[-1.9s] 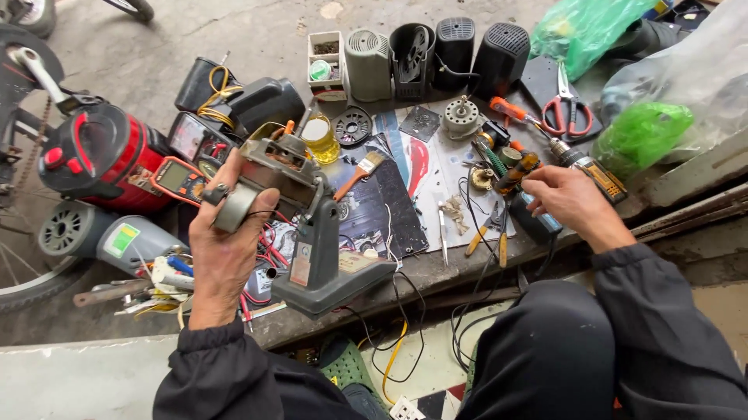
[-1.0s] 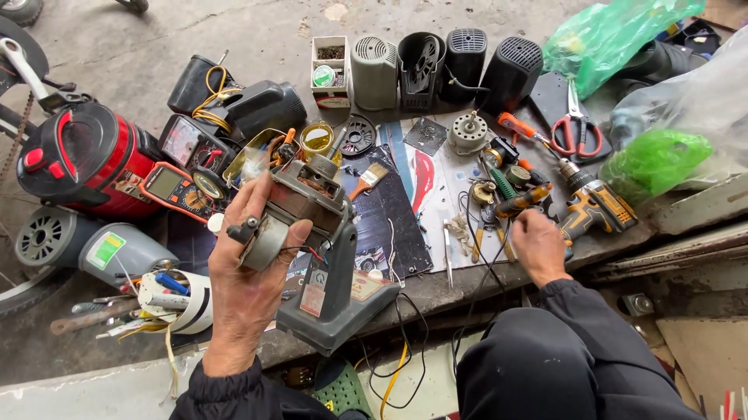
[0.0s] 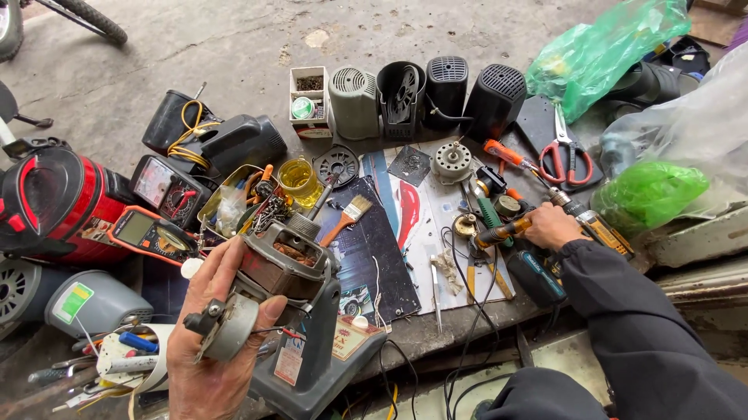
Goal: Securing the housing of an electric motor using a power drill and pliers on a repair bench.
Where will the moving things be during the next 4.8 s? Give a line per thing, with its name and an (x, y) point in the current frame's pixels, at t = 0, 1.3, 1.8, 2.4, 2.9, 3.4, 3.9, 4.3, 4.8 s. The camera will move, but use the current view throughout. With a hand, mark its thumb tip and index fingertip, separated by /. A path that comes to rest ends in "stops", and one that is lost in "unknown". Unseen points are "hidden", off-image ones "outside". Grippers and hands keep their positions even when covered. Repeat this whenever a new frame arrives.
electric fan motor with gray stand: (299, 292) (297, 283) (304, 317) (301, 337) (290, 349) (298, 336) (333, 344) (340, 355) (379, 339)
red-handled pliers: hidden (536, 201) (538, 232) (452, 278) (339, 287) (434, 318) (531, 354) (491, 283) (551, 322)
orange and black soldering gun: (501, 233) (487, 247) stops
left hand: (277, 304)/(234, 241) (278, 295)/(236, 236) (295, 322)/(262, 249) (302, 334)/(284, 265) (324, 333)/(261, 255) (322, 325)/(265, 256) (350, 330)/(300, 254) (310, 337)/(293, 253) (319, 308)/(336, 261)
right hand: (521, 228)/(523, 224) (546, 192)/(552, 205) (568, 216)/(535, 205) (404, 288)/(406, 287) (305, 316)/(309, 307) (391, 347)/(392, 325) (528, 366)/(508, 362) (473, 310)/(472, 322) (511, 323)/(507, 335)

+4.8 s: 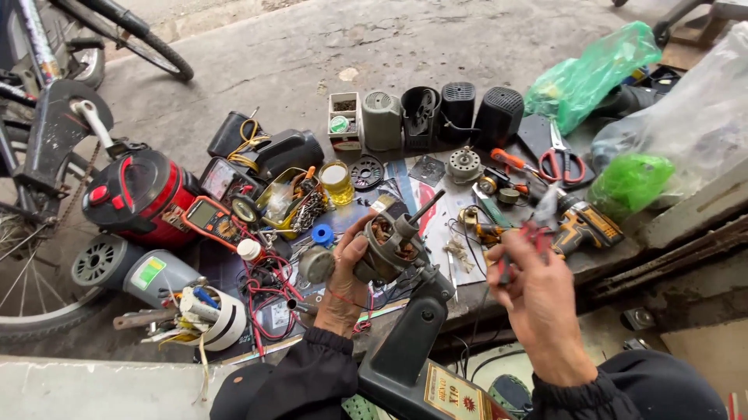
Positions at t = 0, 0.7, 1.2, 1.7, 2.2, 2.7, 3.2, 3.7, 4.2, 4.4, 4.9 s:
electric fan motor with gray stand: (407, 271) (420, 273) (412, 272) (395, 249) (392, 227) (388, 226) (388, 227) (386, 230) (382, 233) (378, 232) (374, 231)
red-handled pliers: (533, 237) (509, 253) (485, 266) (446, 258) stops
left hand: (363, 240)/(373, 216) (391, 240)/(387, 208) (374, 236)/(375, 217) (388, 224)/(373, 188) (399, 219)/(382, 173) (397, 231)/(383, 179) (397, 235)/(385, 182) (396, 238)/(384, 184) (387, 234)/(384, 189) (383, 235)/(380, 190) (379, 236)/(378, 191)
right hand: (505, 238)/(502, 250) (517, 278)/(526, 286) (476, 279)/(477, 293) (461, 196)/(452, 192) (460, 185)/(455, 192) (461, 186)/(465, 218) (460, 203)/(457, 207) (458, 196)/(461, 223) (450, 200)/(473, 236) (451, 205)/(471, 236) (451, 220)/(453, 212)

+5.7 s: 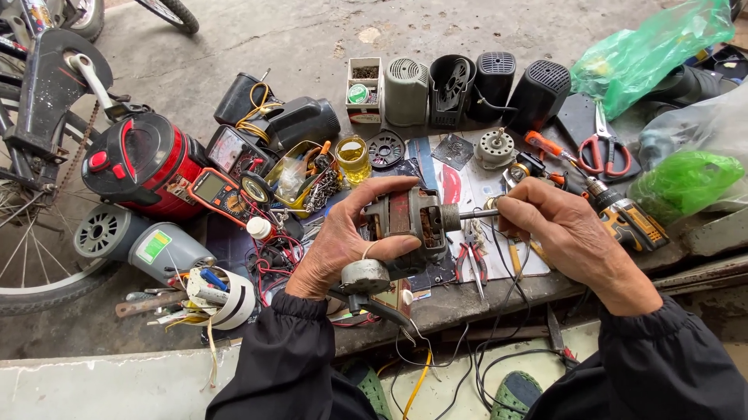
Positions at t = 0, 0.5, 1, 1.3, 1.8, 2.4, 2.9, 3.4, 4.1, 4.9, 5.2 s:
electric fan motor with gray stand: (407, 234) (408, 231) (405, 229) (406, 229) (407, 228) (409, 228) (407, 223) (404, 221) (408, 221) (426, 293) (427, 291)
left hand: (414, 241)/(415, 185) (417, 240)/(416, 184) (414, 238)/(413, 181) (414, 237)/(413, 180) (415, 237)/(414, 179) (417, 236)/(415, 179) (415, 231)/(414, 176) (412, 228)/(409, 173) (417, 223)/(409, 173) (421, 254)/(410, 241) (419, 257)/(410, 248)
right hand: (504, 202)/(510, 226) (494, 200)/(505, 231) (487, 201)/(503, 230) (486, 215)/(488, 207) (484, 210)/(483, 213) (495, 193)/(489, 210) (500, 179)/(482, 176) (500, 175)/(481, 164) (499, 174)/(483, 170) (492, 262)/(491, 260) (487, 262)/(487, 260)

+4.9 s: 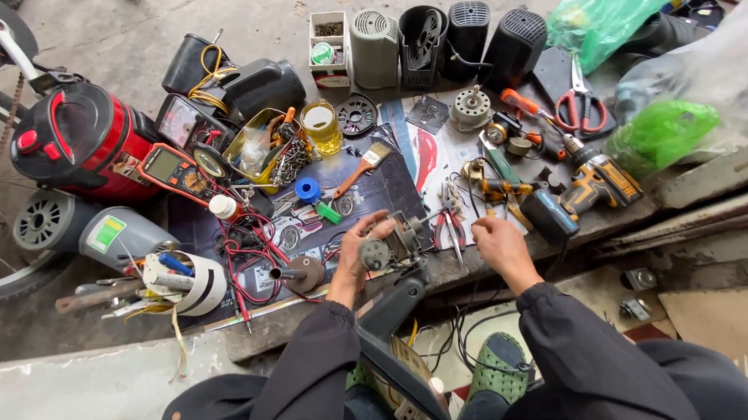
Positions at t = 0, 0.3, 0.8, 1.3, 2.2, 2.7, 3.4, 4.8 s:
electric fan motor with gray stand: (403, 262) (404, 261) (399, 258) (395, 256) (401, 249) stops
red-handled pliers: (449, 217) (449, 217) (450, 212) (499, 190) (449, 232) (446, 219) (462, 216) (458, 238)
left hand: (395, 223)/(384, 211) (394, 226)/(385, 218) (393, 234)/(379, 223) (357, 266)/(356, 243) (414, 260)/(380, 224) (411, 261)/(378, 223) stops
right hand: (469, 226)/(469, 225) (465, 228)/(465, 226) (462, 228)/(466, 227) (522, 216)/(521, 198) (447, 248)/(450, 265) (444, 234)/(448, 237) (448, 214)/(464, 207) (425, 200)/(428, 204)

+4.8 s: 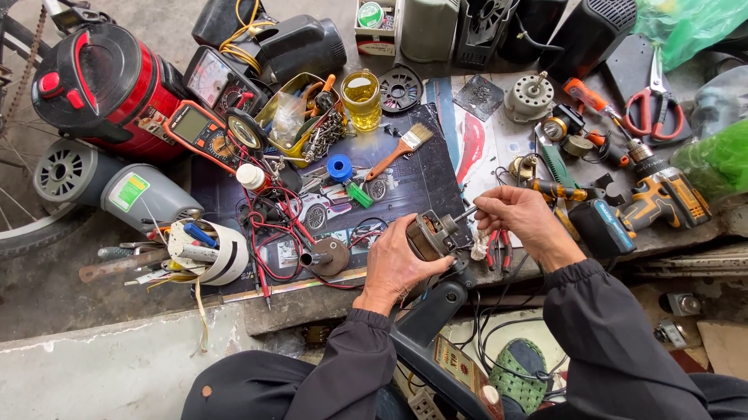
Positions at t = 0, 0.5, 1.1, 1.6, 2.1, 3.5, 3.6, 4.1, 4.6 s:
right hand: (475, 199)/(477, 203) (481, 198)/(481, 203) (472, 198)/(479, 213) (463, 193)/(484, 222) (470, 208)/(468, 211) (463, 200)/(477, 218) (466, 205)/(471, 214) (461, 193)/(478, 219) (546, 217)/(517, 246)

